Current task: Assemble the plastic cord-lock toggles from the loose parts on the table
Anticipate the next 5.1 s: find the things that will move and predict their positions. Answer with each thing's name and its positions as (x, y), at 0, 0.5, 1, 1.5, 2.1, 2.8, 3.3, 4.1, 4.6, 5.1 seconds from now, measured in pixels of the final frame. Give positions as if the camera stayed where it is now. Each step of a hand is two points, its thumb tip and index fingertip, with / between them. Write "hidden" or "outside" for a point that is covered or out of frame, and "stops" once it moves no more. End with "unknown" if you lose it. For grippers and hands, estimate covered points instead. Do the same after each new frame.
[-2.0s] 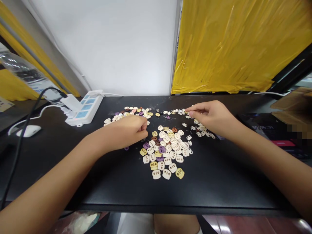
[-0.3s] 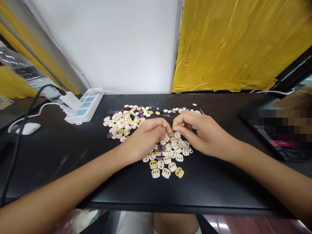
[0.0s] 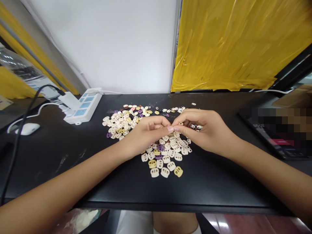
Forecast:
small yellow toggle insert: (181, 124) (182, 128) (181, 127) (179, 126) (175, 123) (175, 123) (175, 123) (175, 124) (173, 122) (176, 121)
left hand: (179, 133)/(170, 135) (176, 136)/(169, 139) (176, 138)/(171, 137) (176, 127)/(171, 132) (176, 130)/(172, 129) (178, 133)/(173, 131) (177, 132)/(172, 130) (179, 131)/(172, 131) (178, 126)/(170, 132) (160, 121)/(168, 127)
right hand: (173, 129)/(174, 131) (173, 132)/(176, 137) (175, 132)/(177, 138) (170, 136)/(178, 130) (171, 131)/(174, 124) (173, 133)/(175, 124) (172, 134)/(174, 123) (172, 132)/(174, 125) (171, 128)/(174, 122) (174, 122)/(177, 120)

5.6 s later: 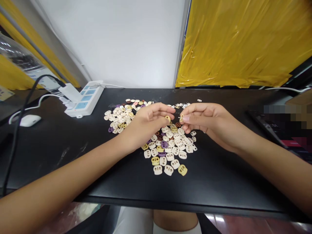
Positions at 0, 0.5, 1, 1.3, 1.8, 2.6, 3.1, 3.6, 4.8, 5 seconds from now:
yellow toggle body: (168, 118) (173, 117) (172, 116) (169, 116) (175, 118) (175, 120) (174, 119) (176, 122) stops
left hand: (173, 122)/(176, 113) (178, 122)/(174, 116) (173, 118)/(174, 114) (174, 121)/(174, 111) (178, 121)/(176, 114) (181, 127)/(175, 117) (181, 122)/(174, 115) (181, 129)/(174, 118) (181, 121)/(179, 118) (184, 123)/(179, 120)

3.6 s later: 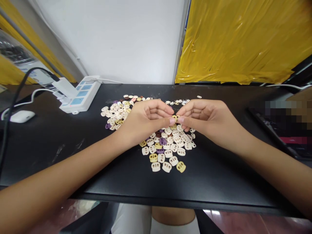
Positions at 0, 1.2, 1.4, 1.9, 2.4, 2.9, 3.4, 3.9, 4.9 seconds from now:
small yellow toggle insert: (178, 119) (177, 117) (178, 118) (178, 122) (179, 117) (178, 117) (175, 126) (175, 126) hidden
yellow toggle body: (175, 118) (173, 117) (174, 118) (175, 121) (176, 116) (175, 117) (173, 126) (173, 126) hidden
left hand: (180, 125)/(173, 114) (179, 118)/(178, 114) (183, 120)/(178, 116) (185, 124)/(179, 121) (185, 124)/(178, 114) (185, 118)/(178, 113) (166, 123)/(170, 125) (174, 131)/(183, 128) (136, 111)/(144, 111)
right hand: (175, 119)/(179, 120) (178, 119)/(177, 117) (178, 119)/(179, 120) (173, 124)/(180, 125) (176, 117)/(178, 115) (177, 120)/(181, 117) (192, 120)/(194, 121) (192, 138)/(191, 136) (197, 136)/(197, 135)

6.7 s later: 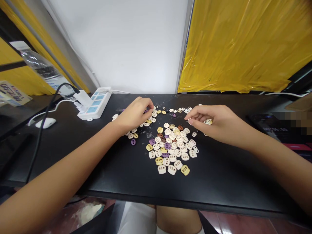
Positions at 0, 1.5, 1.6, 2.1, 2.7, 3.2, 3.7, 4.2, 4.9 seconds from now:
white toggle body: hidden (178, 126) (178, 126) (179, 124) (179, 127) (182, 123) (181, 128) (168, 127) (166, 125)
small white toggle insert: hidden (181, 125) (181, 126) (181, 124) (182, 127) (185, 124) (183, 129) (170, 127) (168, 125)
left hand: (151, 111)/(153, 111) (180, 127)/(183, 123) (181, 128)/(184, 124) (182, 126)/(181, 123) (183, 128)/(179, 126) (184, 126)/(182, 124) (186, 130)/(181, 127) (167, 129)/(171, 130) (149, 113)/(152, 113)
right hand: (188, 122)/(187, 123) (180, 129)/(183, 128) (180, 128)/(184, 127) (181, 129)/(183, 127) (181, 132)/(185, 131) (187, 127)/(187, 123) (183, 131)/(186, 128) (193, 115)/(193, 115) (191, 123)/(190, 123)

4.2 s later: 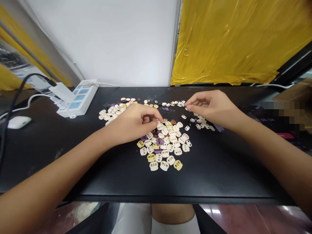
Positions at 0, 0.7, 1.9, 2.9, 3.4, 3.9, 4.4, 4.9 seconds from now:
small white toggle insert: hidden hidden hidden hidden (185, 104) (180, 105) (179, 113) (179, 114)
white oval toggle piece: hidden hidden hidden hidden hidden (150, 116) (155, 121) (155, 121)
left hand: (158, 124)/(163, 125) (139, 108)/(143, 108) (139, 120)/(140, 120) (130, 109)/(138, 111) (145, 113)/(145, 113) (150, 117)/(150, 119) (144, 109)/(149, 105) (146, 111)/(148, 111)
right hand: (185, 109)/(186, 109) (184, 117)/(183, 117) (195, 104)/(185, 103) (192, 106)/(191, 108) (185, 105)/(185, 106) (181, 109)/(180, 107) (176, 112)/(180, 119) (175, 113)/(178, 116)

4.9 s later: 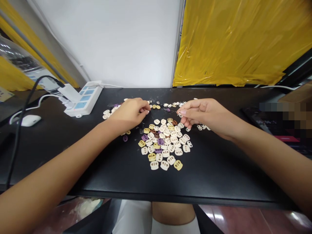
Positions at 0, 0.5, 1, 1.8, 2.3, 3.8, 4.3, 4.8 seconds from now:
white toggle body: hidden (156, 113) (170, 121) (171, 122) (172, 122) (163, 121) stops
small white toggle insert: (180, 115) (174, 121) (175, 121) (174, 122) (175, 122) (165, 121) stops
left hand: (148, 112)/(150, 112) (155, 112)/(159, 113) (169, 124)/(172, 119) (174, 124)/(173, 122) (176, 125)/(172, 120) (140, 105)/(142, 104) (141, 110)/(143, 110) (150, 105)/(152, 108)
right hand: (176, 114)/(179, 117) (170, 123)/(174, 124) (172, 121)/(177, 125) (170, 123)/(178, 126) (175, 123)/(176, 122) (195, 108)/(195, 112) (199, 98)/(198, 106) (196, 100)/(197, 108)

